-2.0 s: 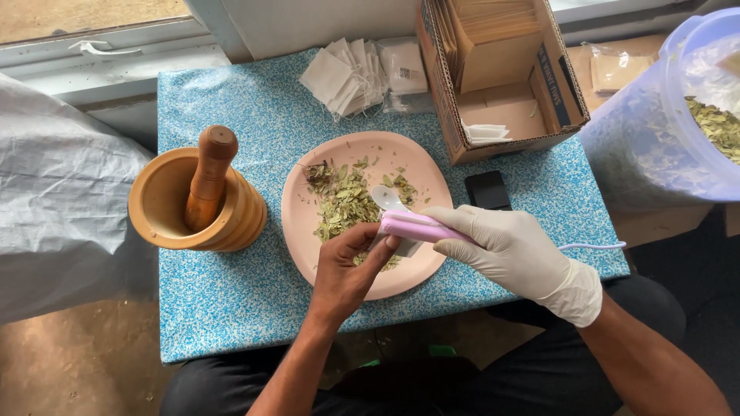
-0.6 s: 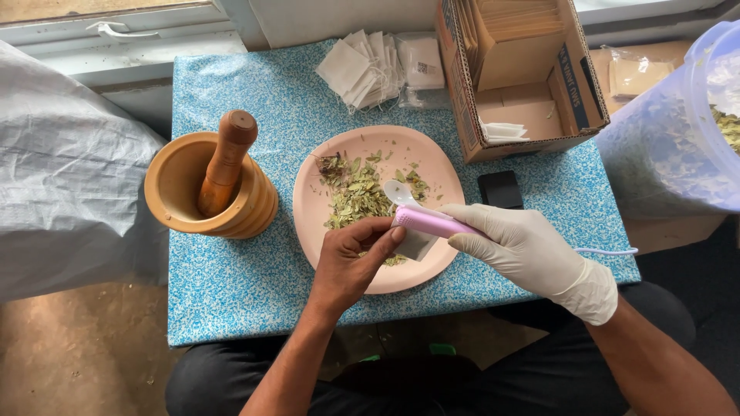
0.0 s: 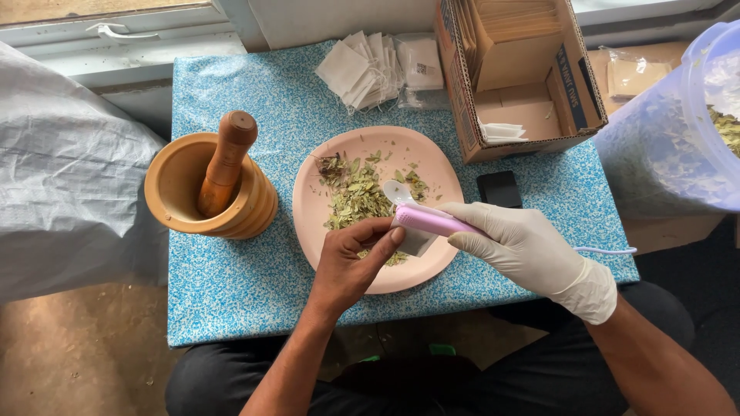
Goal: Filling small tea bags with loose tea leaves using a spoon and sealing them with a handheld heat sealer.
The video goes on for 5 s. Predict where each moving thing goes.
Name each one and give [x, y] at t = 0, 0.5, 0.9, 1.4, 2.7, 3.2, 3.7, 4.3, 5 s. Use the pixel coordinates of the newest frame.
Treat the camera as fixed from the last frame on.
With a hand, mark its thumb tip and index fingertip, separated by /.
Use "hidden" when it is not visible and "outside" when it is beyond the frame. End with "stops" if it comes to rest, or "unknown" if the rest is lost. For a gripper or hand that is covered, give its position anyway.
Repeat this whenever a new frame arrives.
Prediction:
pink handheld heat sealer: [446, 225] [445, 223] [444, 224] [447, 228] [559, 197] [572, 218] stops
filled white tea bag: [414, 242] [413, 242] [413, 242] [411, 242] [383, 216] [412, 231] [401, 241] [429, 213] [544, 124]
left hand: [402, 232]/[408, 222] [401, 231]/[408, 219] [402, 232]/[408, 220] [400, 232]/[407, 223] [371, 223]/[378, 211] [399, 235]/[406, 225] [401, 246]/[405, 231] [395, 240]/[401, 220] [356, 221]/[364, 206]
right hand: [447, 231]/[434, 204] [445, 231]/[431, 203] [450, 232]/[437, 201] [449, 242]/[438, 198] [543, 211]/[573, 198] [477, 243]/[468, 170] [389, 237]/[384, 224] [445, 199]/[437, 197] [563, 109]/[566, 110]

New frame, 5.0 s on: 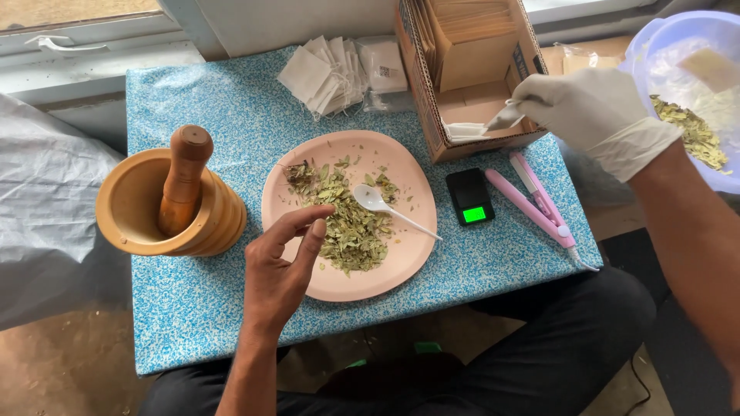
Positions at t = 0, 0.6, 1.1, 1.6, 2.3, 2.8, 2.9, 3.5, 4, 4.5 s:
white drawstring tea bag: hidden hidden hidden hidden hidden hidden [313, 54] [293, 34] [319, 249] [316, 247]
left hand: [324, 227]/[331, 211] [323, 227]/[330, 212] [319, 227]/[327, 210] [297, 220]/[301, 206] [308, 227]/[302, 228] [307, 235]/[287, 238] [303, 235]/[291, 231] [290, 225]/[287, 224] [315, 249]/[293, 210] [311, 248]/[309, 247]
right hand: [521, 103]/[524, 104] [503, 132]/[498, 129] [517, 148]/[502, 111] [432, 173]/[417, 159] [380, 177]/[381, 174] [303, 53]/[329, 56] [307, 71]/[338, 63] [321, 37]/[321, 31] [329, 232]/[290, 215] [345, 191]/[321, 188]

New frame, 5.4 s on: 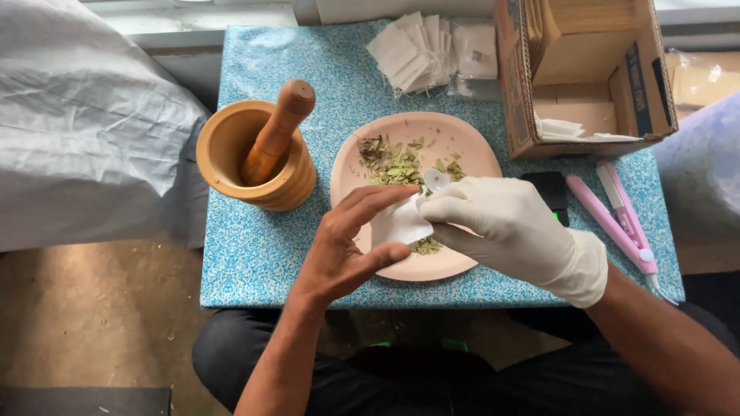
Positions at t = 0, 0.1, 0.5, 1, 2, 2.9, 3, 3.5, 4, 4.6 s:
white drawstring tea bag: [400, 222] [394, 226] [388, 224] [386, 224] [381, 216] stops
white plastic spoon: [438, 180] [438, 180] hidden hidden [454, 197] [476, 188] [483, 200] [466, 252] [461, 215] [484, 192]
left hand: [416, 251]/[413, 186] [423, 252]/[414, 187] [410, 243]/[405, 199] [405, 237]/[397, 205] [397, 226]/[388, 194] [396, 224]/[386, 195] [396, 222]/[386, 196] [394, 221]/[385, 192] [397, 224]/[388, 191] [399, 224]/[388, 199]
right hand: [429, 220]/[422, 221] [416, 216]/[411, 222] [411, 218]/[401, 206] [411, 226]/[397, 209] [468, 210]/[482, 200] [507, 189]/[502, 183] [510, 208]/[499, 190] [484, 239]/[481, 245] [483, 211]/[474, 210] [509, 191]/[499, 181]

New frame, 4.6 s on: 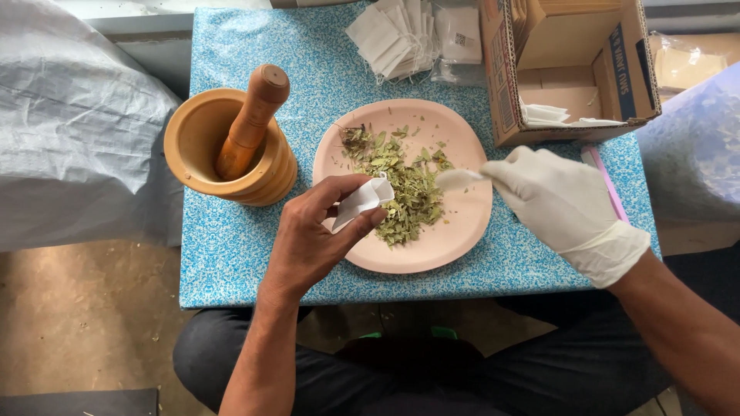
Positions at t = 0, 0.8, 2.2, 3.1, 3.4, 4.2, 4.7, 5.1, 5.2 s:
white drawstring tea bag: [363, 201] [362, 200] [365, 200] [366, 204] [368, 204] [376, 209] [376, 208] [383, 212] [384, 214]
white plastic spoon: [469, 177] [449, 177] [475, 177] [456, 186] [469, 183] [473, 188] [475, 188] [462, 198] [456, 200]
left hand: [382, 213]/[371, 187] [382, 213]/[370, 177] [384, 214]/[372, 184] [385, 220]/[376, 180] [387, 221]/[380, 181] [384, 230]/[386, 188] [385, 229]/[384, 186] [393, 232]/[389, 188] [394, 233]/[391, 190]
right hand: [495, 176]/[485, 165] [469, 174]/[454, 170] [496, 178]/[487, 170] [476, 182]/[460, 180] [490, 179]/[473, 175] [498, 188]/[482, 179] [502, 189]/[481, 183] [491, 198]/[469, 189] [485, 201]/[466, 191]

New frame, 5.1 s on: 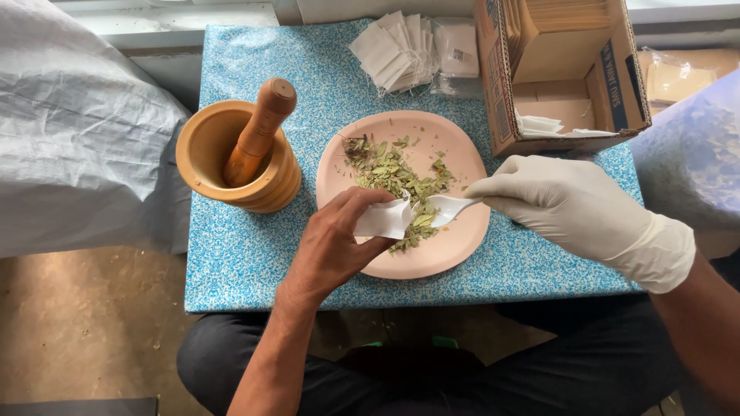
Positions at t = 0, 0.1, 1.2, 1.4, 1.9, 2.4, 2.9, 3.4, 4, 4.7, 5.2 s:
white drawstring tea bag: [384, 218] [385, 220] [388, 225] [387, 227] [380, 227] [394, 223] [352, 206] [349, 208] [360, 207] [384, 225] [391, 231]
white plastic spoon: [460, 205] [454, 207] [410, 214] [423, 214] [418, 215] [429, 204] [488, 162] [452, 158] [452, 180] [492, 165] [467, 172]
left hand: [394, 238]/[389, 196] [394, 239]/[391, 197] [406, 231]/[402, 211] [409, 233]/[412, 213] [410, 239]/[414, 218] [374, 202]/[424, 200] [326, 185]/[380, 182] [318, 182]/[375, 182] [343, 188]/[381, 177] [367, 194]/[409, 189] [378, 196]/[400, 207]
right hand: [488, 205]/[467, 196] [482, 208]/[464, 198] [469, 196]/[443, 205] [460, 202]/[452, 202] [424, 226]/[399, 213] [450, 206]/[431, 198] [517, 159]/[503, 150] [476, 152]/[462, 148] [473, 160]/[457, 167] [545, 135]/[511, 149] [509, 142]/[476, 160]

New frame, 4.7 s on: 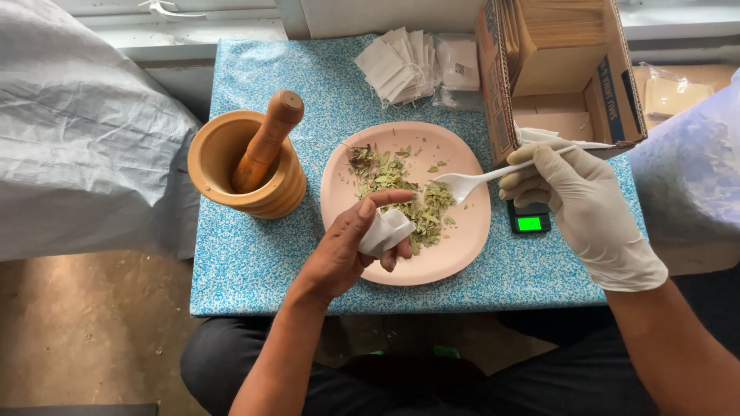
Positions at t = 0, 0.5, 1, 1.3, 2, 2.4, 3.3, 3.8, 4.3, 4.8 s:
white drawstring tea bag: [386, 232] [393, 239] [396, 240] [397, 240] [397, 240] [362, 219] [359, 214] [384, 229] [388, 236] [393, 236]
white plastic spoon: [491, 176] [467, 183] [458, 197] [434, 226] [444, 234] [495, 203] [461, 194] [487, 176] [462, 183] [444, 213]
left hand: [371, 203]/[412, 199] [381, 205]/[402, 215] [385, 201]/[424, 220] [381, 208]/[432, 222] [379, 211]/[422, 235] [336, 189]/[387, 207] [333, 184]/[384, 192] [370, 193]/[410, 222] [372, 193]/[417, 229] [379, 197]/[420, 216]
right hand: [542, 148]/[510, 160] [507, 154]/[476, 171] [487, 183]/[466, 186] [464, 233]/[447, 218] [480, 244]/[461, 229] [528, 194]/[514, 192] [489, 178]/[475, 184] [536, 152]/[510, 163] [501, 158]/[476, 171] [462, 215]/[447, 201]

